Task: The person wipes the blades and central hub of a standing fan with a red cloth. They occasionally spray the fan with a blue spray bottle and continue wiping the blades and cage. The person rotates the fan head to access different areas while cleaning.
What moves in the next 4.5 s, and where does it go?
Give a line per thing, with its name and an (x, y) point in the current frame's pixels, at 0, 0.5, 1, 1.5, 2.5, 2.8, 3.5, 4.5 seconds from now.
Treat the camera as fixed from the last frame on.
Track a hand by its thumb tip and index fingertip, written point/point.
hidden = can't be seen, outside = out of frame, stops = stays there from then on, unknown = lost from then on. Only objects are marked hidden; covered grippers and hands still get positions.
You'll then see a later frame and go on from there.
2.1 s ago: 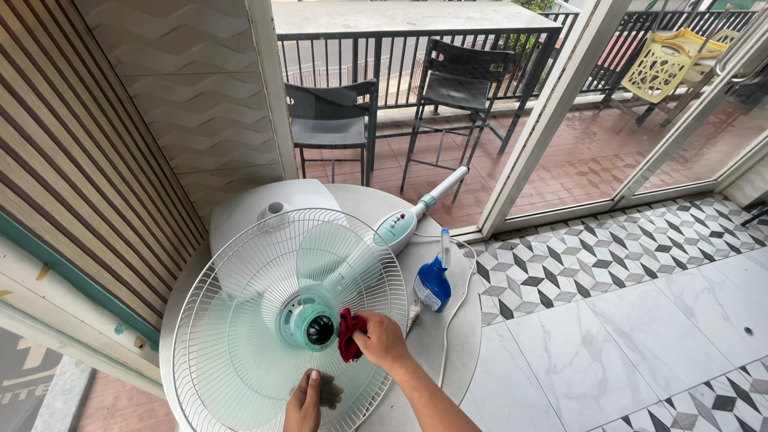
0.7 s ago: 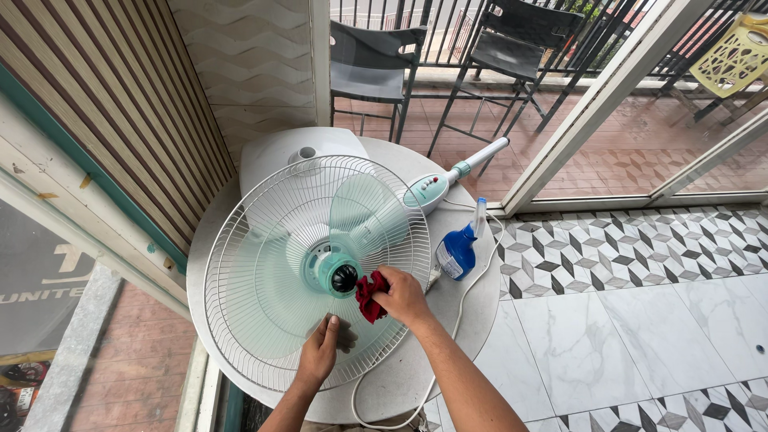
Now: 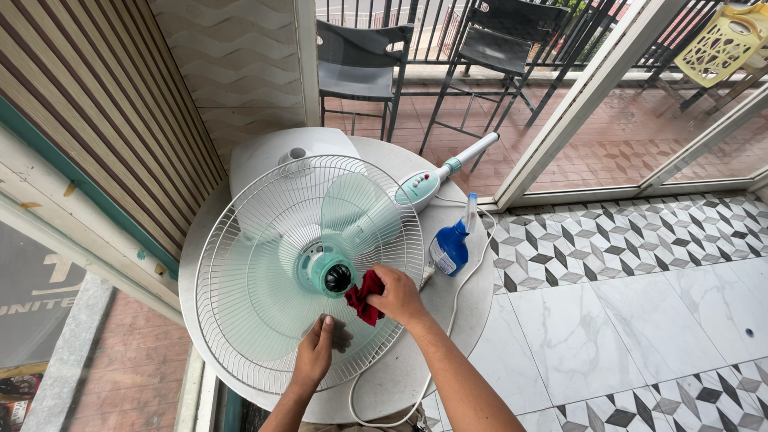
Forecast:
right hand: (370, 296)/(375, 286) (372, 295)/(376, 283) (375, 279)/(372, 279) (373, 290)/(377, 284) (371, 291)/(377, 284) (375, 283)/(374, 284) (374, 282)/(372, 282) (367, 294)/(376, 288)

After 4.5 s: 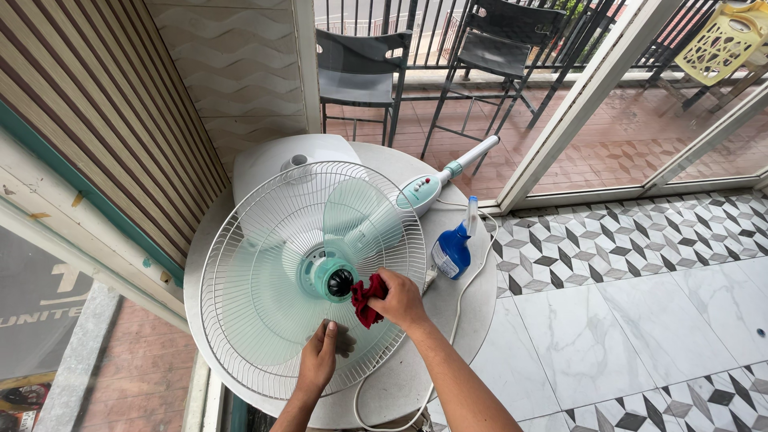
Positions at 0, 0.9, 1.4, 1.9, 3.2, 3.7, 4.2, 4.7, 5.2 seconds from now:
red cloth: (367, 300) (373, 288) (370, 303) (369, 300) (368, 300) (367, 301) (366, 298) (366, 290) (361, 285)
right hand: (370, 297)/(378, 290) (375, 282)/(373, 280) (371, 300)/(378, 289) (369, 296)/(380, 290) (371, 294)/(382, 292) (368, 294)/(380, 291) (369, 294)/(376, 280) (370, 298)/(368, 280) (365, 308)/(366, 274)

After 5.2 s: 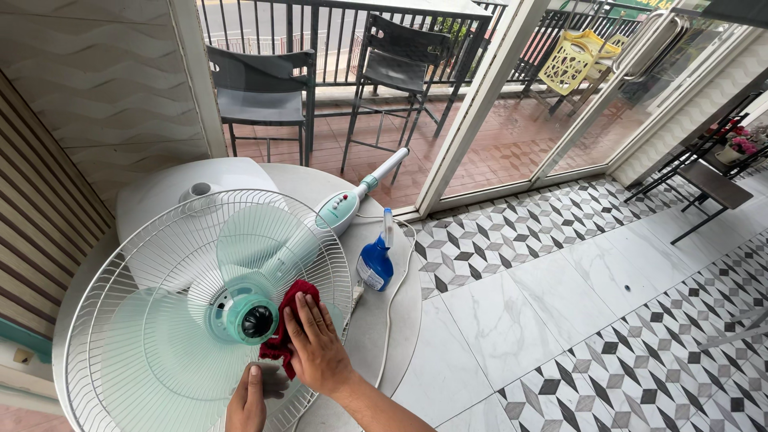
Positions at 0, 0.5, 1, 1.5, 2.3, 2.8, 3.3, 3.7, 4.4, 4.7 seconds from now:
red cloth: (286, 322) (275, 367) (275, 351) (253, 370) (279, 334) (269, 393) (259, 396) (290, 397) (277, 391) (309, 348)
left hand: (252, 366)/(276, 367) (249, 362)/(260, 360) (242, 369)/(274, 373) (239, 369)/(258, 368) (233, 373)/(269, 376) (239, 367)/(264, 374) (229, 368)/(269, 374) (230, 372)/(274, 372) (253, 372)/(272, 368) (265, 373)/(282, 375)
right hand: (293, 346)/(289, 309) (287, 391)/(271, 358) (285, 352)/(283, 315) (263, 374)/(247, 346) (292, 329)/(287, 296) (278, 403)/(260, 377) (270, 406)/(252, 387) (309, 393)/(283, 378) (299, 391)/(275, 371) (323, 352)/(313, 324)

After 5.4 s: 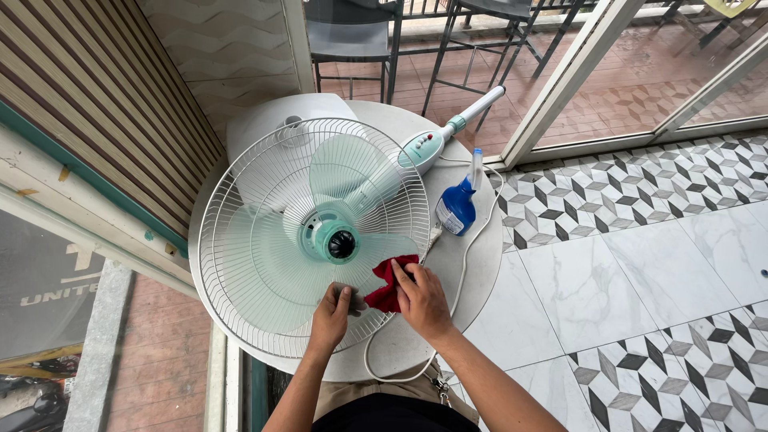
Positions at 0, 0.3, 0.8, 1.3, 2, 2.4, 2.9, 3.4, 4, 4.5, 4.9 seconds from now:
red cloth: (388, 283) (385, 282) (369, 289) (363, 260) (363, 262) (362, 244) (359, 257) (359, 255) (362, 250) (363, 251) (361, 258)
right hand: (398, 288)/(394, 261) (395, 287)/(393, 259) (370, 296)/(368, 271) (368, 248)/(371, 228) (361, 256)/(381, 239) (366, 230)/(376, 241) (358, 248)/(378, 244) (360, 245)/(375, 242) (365, 236)/(376, 241) (367, 235)/(379, 241) (362, 250)/(383, 242)

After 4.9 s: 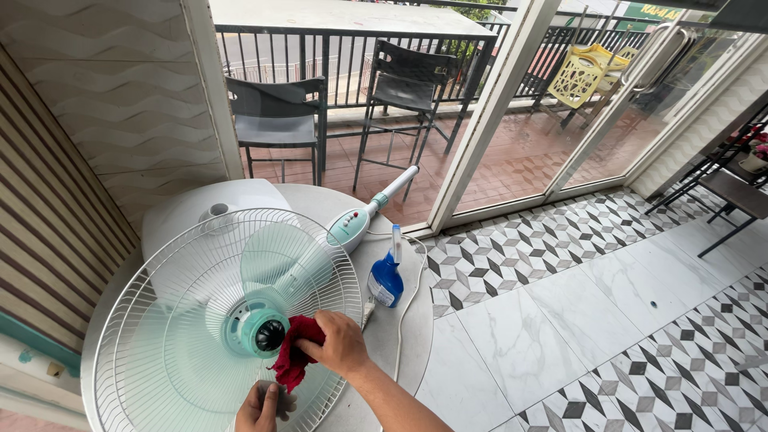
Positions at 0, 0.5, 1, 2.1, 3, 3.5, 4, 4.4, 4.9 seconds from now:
red cloth: (295, 352) (299, 344) (302, 343) (326, 345) (325, 355) (299, 347) (311, 382) (311, 343) (294, 411)
right hand: (297, 342)/(318, 330) (306, 329)/(316, 329) (304, 327)/(318, 335) (337, 331)/(335, 335) (327, 348)/(342, 331) (307, 342)/(328, 299) (315, 390)/(301, 364) (319, 349)/(312, 336) (302, 415)/(294, 399)

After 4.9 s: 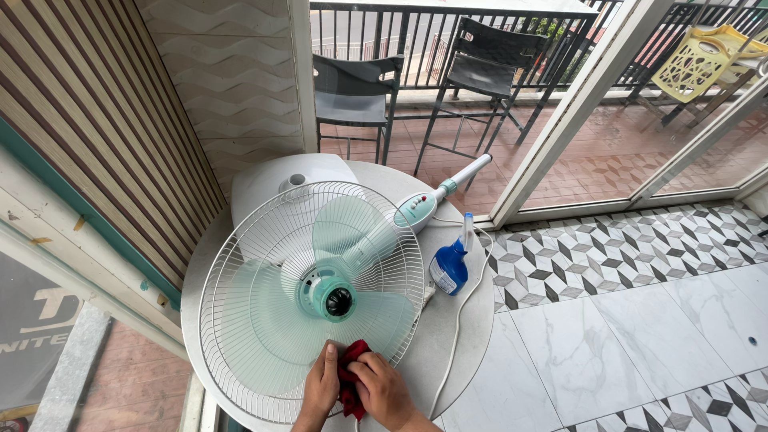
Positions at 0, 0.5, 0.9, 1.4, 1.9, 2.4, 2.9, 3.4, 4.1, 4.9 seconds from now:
red cloth: (352, 377) (370, 314) (351, 372) (351, 378) (378, 299) (358, 341) (355, 338) (350, 396) (357, 360) (364, 358)
left hand: (329, 345)/(346, 356) (328, 345)/(349, 358) (329, 347)/(344, 352) (334, 347)/(342, 345) (330, 344)/(350, 357) (330, 351)/(350, 356) (327, 350)/(345, 345) (327, 351)/(347, 351) (335, 347)/(349, 356) (346, 356)/(351, 361)
right hand: (358, 381)/(352, 365) (377, 315)/(375, 303) (357, 374)/(351, 359) (355, 384)/(348, 371) (385, 301)/(384, 288) (366, 344)/(362, 332) (361, 340)/(359, 324) (357, 394)/(351, 387) (365, 364)/(361, 351) (375, 367)/(367, 353)

